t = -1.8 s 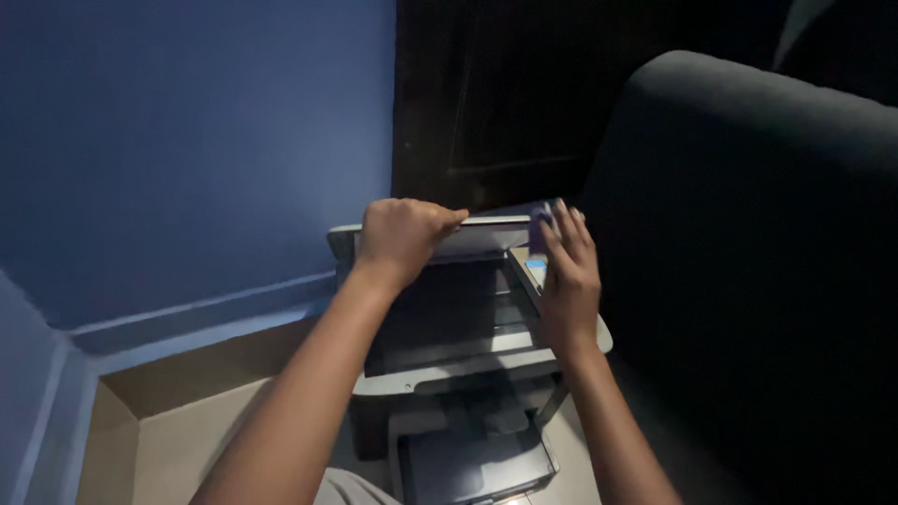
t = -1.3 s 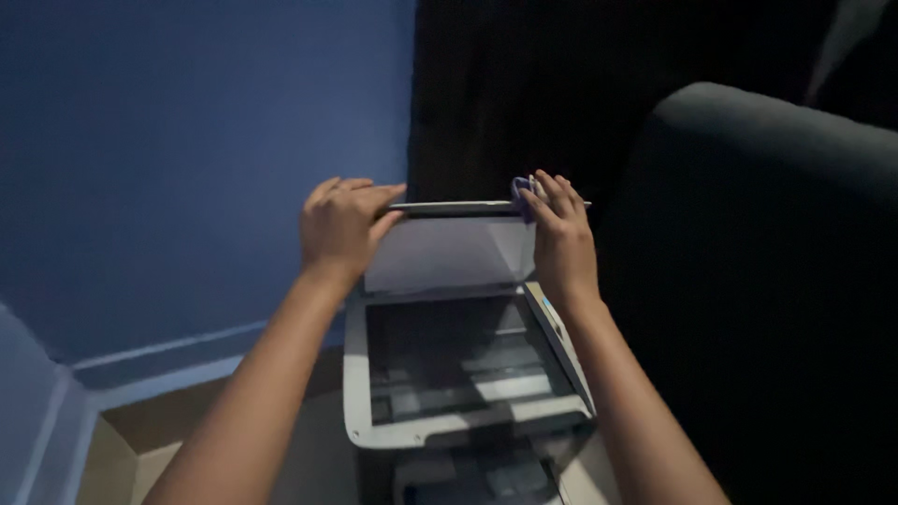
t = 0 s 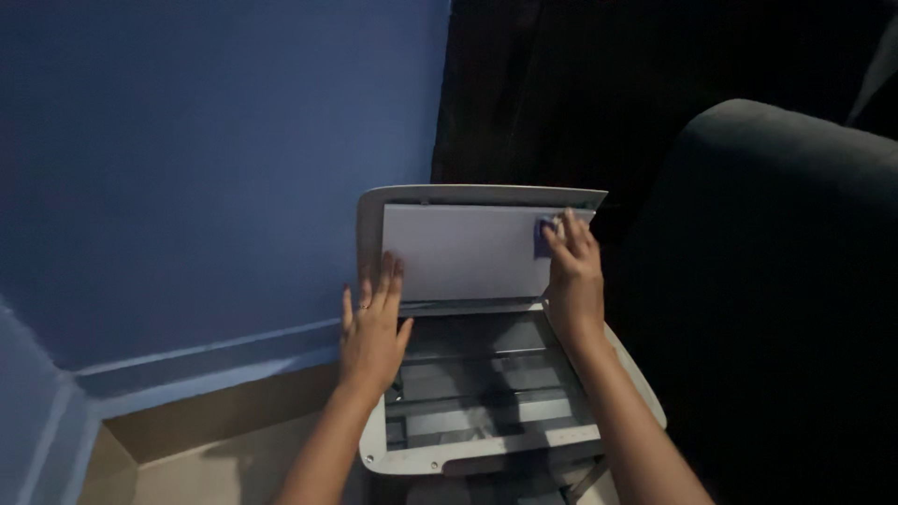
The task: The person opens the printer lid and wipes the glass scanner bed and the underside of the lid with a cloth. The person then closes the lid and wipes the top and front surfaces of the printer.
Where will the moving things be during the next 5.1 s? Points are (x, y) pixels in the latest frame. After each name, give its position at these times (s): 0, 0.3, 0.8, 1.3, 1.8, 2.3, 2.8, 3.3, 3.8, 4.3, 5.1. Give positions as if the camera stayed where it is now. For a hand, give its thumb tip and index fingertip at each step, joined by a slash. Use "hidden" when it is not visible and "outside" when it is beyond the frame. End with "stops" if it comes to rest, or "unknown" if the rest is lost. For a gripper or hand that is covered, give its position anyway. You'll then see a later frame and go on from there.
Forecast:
small purple cloth: (546, 234) (538, 283) (533, 314) (463, 319) (388, 326) (387, 400) (413, 382) (420, 336) (430, 432) (434, 356) (448, 402)
left hand: (411, 320)/(396, 260) (399, 317)/(393, 264) (372, 316)/(396, 262) (365, 326)/(396, 264) (365, 323)/(393, 267) (362, 330)/(393, 272) (364, 334)/(390, 274) (366, 334)/(389, 275) (361, 335)/(387, 276) (371, 330)/(389, 274) (364, 333)/(387, 275)
right hand: (557, 248)/(548, 229) (542, 320)/(536, 284) (545, 336)/(532, 312) (476, 323)/(470, 310) (395, 335)/(379, 322) (409, 414)/(384, 398) (441, 382)/(410, 368) (442, 346)/(420, 326) (460, 448)/(427, 429) (461, 359)/(431, 343) (470, 412)/(448, 402)

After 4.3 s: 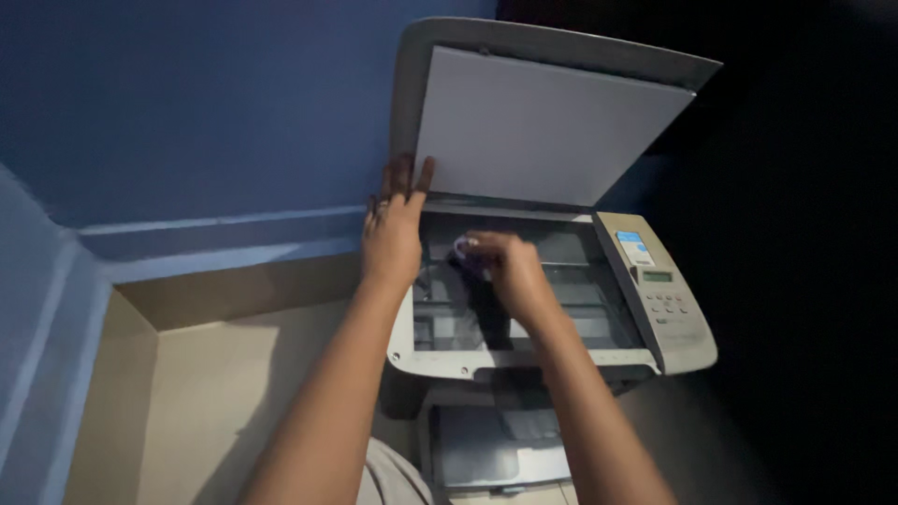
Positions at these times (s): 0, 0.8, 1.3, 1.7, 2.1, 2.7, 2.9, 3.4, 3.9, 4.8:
small purple cloth: (469, 255) (482, 304) (509, 290) (508, 232) (516, 295) (421, 334) (416, 335) (584, 330) (611, 308) (582, 228)
right hand: (498, 261)/(467, 241) (506, 317)/(482, 305) (535, 294)/(507, 281) (536, 239)/(508, 220) (542, 307)/(517, 289) (443, 356)/(420, 331) (442, 359)/(418, 332) (605, 359)/(586, 322) (625, 318)/(621, 298) (604, 234)/(594, 222)

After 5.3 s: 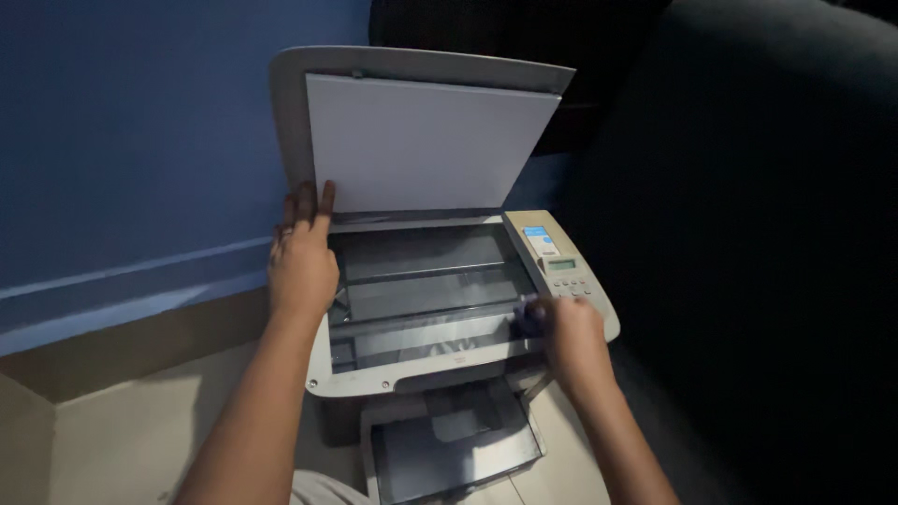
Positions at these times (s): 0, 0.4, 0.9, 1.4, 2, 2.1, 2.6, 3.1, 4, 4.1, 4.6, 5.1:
small purple cloth: (530, 314) (520, 288) (496, 225) (481, 218) (348, 231) (353, 231) (484, 221) (500, 221) (501, 309) (498, 288) (469, 230) (471, 267)
right hand: (549, 314)/(532, 301) (536, 291)/(527, 278) (508, 232)/(499, 220) (491, 214)/(489, 208) (369, 234)/(357, 223) (373, 239)/(358, 223) (496, 210)/(498, 207) (514, 239)/(505, 226) (526, 326)/(499, 298) (517, 305)/(498, 279) (484, 228)/(470, 213) (492, 280)/(467, 265)

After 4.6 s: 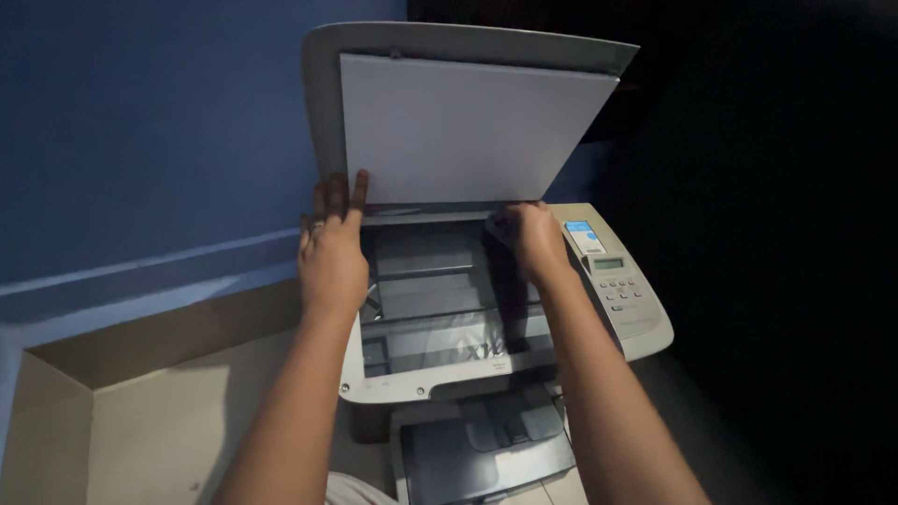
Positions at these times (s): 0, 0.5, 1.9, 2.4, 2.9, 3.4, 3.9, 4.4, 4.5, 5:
printer scanner lid: (455, 119) (450, 122) (449, 123) (449, 120) (451, 120) (447, 134) (432, 135) (440, 203) (447, 211) (442, 169)
small purple cloth: (500, 227) (502, 267) (456, 359) (567, 350) (533, 357) (550, 353) (563, 346) (588, 358) (578, 361) (566, 363)
left hand: (335, 247)/(359, 168) (331, 250)/(355, 171) (331, 247)/(356, 173) (333, 248)/(358, 173) (332, 242)/(360, 170) (335, 242)/(360, 171) (333, 242)/(348, 172) (332, 251)/(348, 212) (341, 247)/(372, 185) (336, 246)/(359, 173)
right hand: (516, 226)/(501, 210) (524, 282)/(498, 265) (477, 390)/(452, 361) (568, 370)/(576, 326) (546, 382)/(539, 351) (550, 377)/(549, 342) (565, 369)/(563, 332) (577, 358)/(606, 340) (568, 364)/(587, 341) (582, 388)/(580, 340)

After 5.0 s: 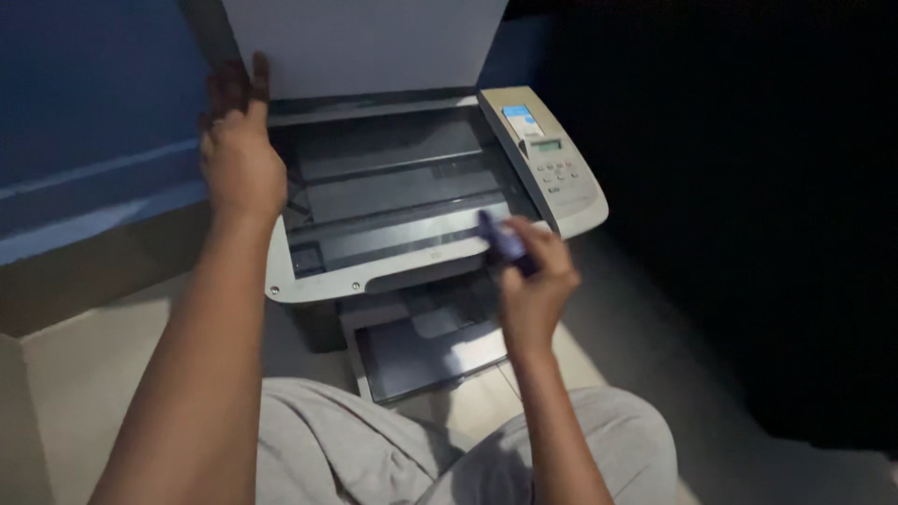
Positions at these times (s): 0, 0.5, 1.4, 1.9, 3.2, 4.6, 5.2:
printer scanner lid: (354, 45) (349, 16) (355, 16) (356, 5) outside stops
small purple cloth: (504, 241) (496, 244) (500, 240) (505, 240) (537, 236) (416, 263) (417, 259)
right hand: (521, 264)/(515, 216) (510, 261)/(500, 217) (497, 262)/(499, 221) (514, 266)/(513, 227) (541, 258)/(537, 217) (444, 287)/(419, 244) (419, 278)/(414, 244)

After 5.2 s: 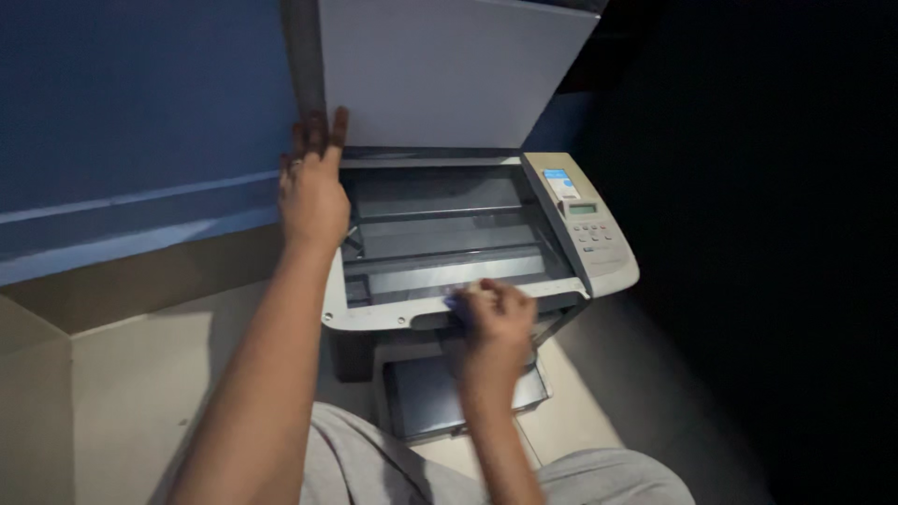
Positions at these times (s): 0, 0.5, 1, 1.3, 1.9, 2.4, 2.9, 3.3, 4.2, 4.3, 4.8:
small purple cloth: (464, 304) (545, 309) (476, 322) (571, 303) (436, 312) (396, 318) (349, 321) (344, 334) (347, 331) (328, 317) (344, 335)
right hand: (464, 322)/(464, 290) (538, 314)/(542, 290) (482, 338)/(484, 309) (567, 310)/(575, 286) (446, 309)/(429, 286) (412, 307)/(396, 290) (375, 329)/(351, 304) (360, 338)/(334, 313) (362, 333)/(335, 311) (353, 323)/(329, 300) (373, 344)/(346, 320)

